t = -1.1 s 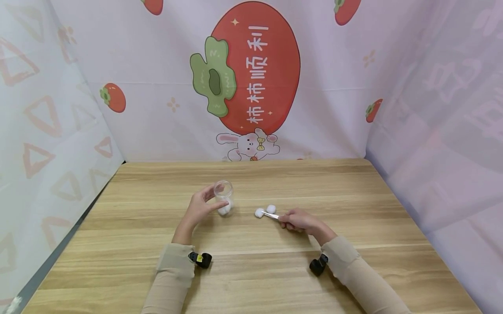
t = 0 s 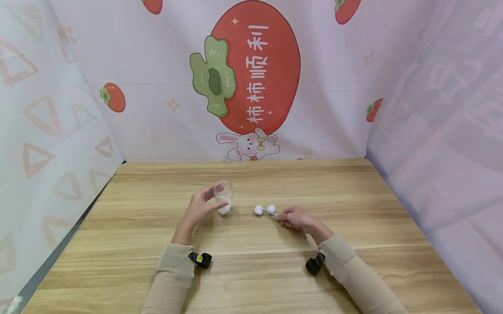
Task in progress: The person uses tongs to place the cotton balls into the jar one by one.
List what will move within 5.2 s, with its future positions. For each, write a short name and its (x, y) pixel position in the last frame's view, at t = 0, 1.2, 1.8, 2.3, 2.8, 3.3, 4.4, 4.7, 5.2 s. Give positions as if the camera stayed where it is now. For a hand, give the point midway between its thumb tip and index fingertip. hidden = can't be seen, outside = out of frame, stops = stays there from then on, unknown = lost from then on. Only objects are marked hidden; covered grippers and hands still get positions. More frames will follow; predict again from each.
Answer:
metal tongs: (274, 216) (274, 203) (272, 199) (269, 195) (265, 192) (262, 189) (250, 189) (248, 189) (244, 191)
white cotton ball: (259, 209) (257, 197) (255, 192) (251, 189) (247, 185) (243, 183) (232, 183) (230, 183) (226, 185)
right hand: (280, 221) (281, 212) (280, 207) (276, 204) (272, 200) (268, 198) (257, 197) (254, 197) (250, 199)

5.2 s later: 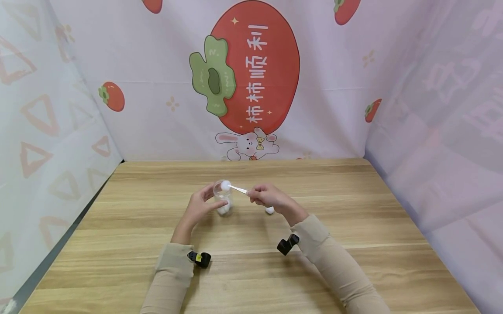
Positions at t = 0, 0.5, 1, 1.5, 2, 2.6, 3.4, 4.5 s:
metal tongs: (244, 191) (242, 191) (243, 191) (245, 191) (253, 192) (260, 196) (276, 200) (287, 205)
right hand: (250, 199) (248, 199) (249, 200) (251, 200) (259, 201) (266, 205) (280, 209) (292, 214)

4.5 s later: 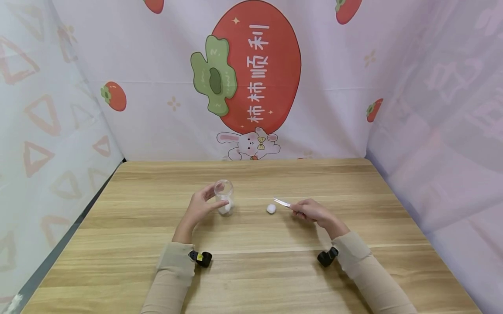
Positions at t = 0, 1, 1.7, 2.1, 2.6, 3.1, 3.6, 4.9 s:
metal tongs: (288, 205) (288, 213) (286, 213) (286, 213) (280, 214) (279, 213) (279, 210) (275, 199)
white cotton ball: (271, 208) (271, 208) (269, 207) (265, 207) (264, 208) (263, 207) (263, 204) (258, 191)
right hand: (294, 214) (293, 221) (291, 219) (291, 219) (285, 219) (284, 218) (284, 217) (281, 206)

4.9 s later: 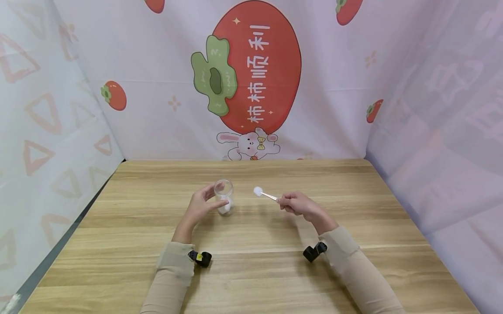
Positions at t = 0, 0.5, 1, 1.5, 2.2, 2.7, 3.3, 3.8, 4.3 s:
metal tongs: (275, 199) (273, 194) (268, 191) (261, 190) (255, 192) (251, 193) (251, 193) (250, 192) (260, 191)
white cotton ball: (258, 191) (256, 186) (249, 183) (243, 181) (237, 184) (233, 185) (233, 185) hidden hidden
right hand: (281, 207) (279, 202) (273, 199) (267, 198) (260, 199) (257, 199) (256, 200) (255, 201) (262, 199)

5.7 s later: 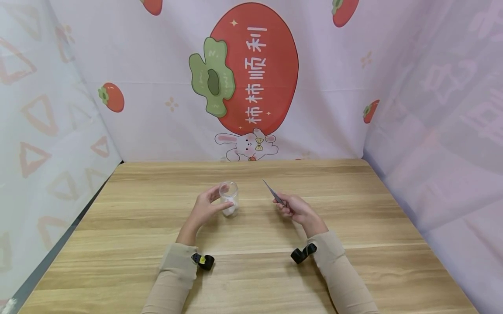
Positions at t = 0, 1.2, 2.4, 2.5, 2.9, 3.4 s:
metal tongs: (277, 198) (282, 202) (276, 209) stops
right hand: (275, 198) (280, 203) (276, 210) stops

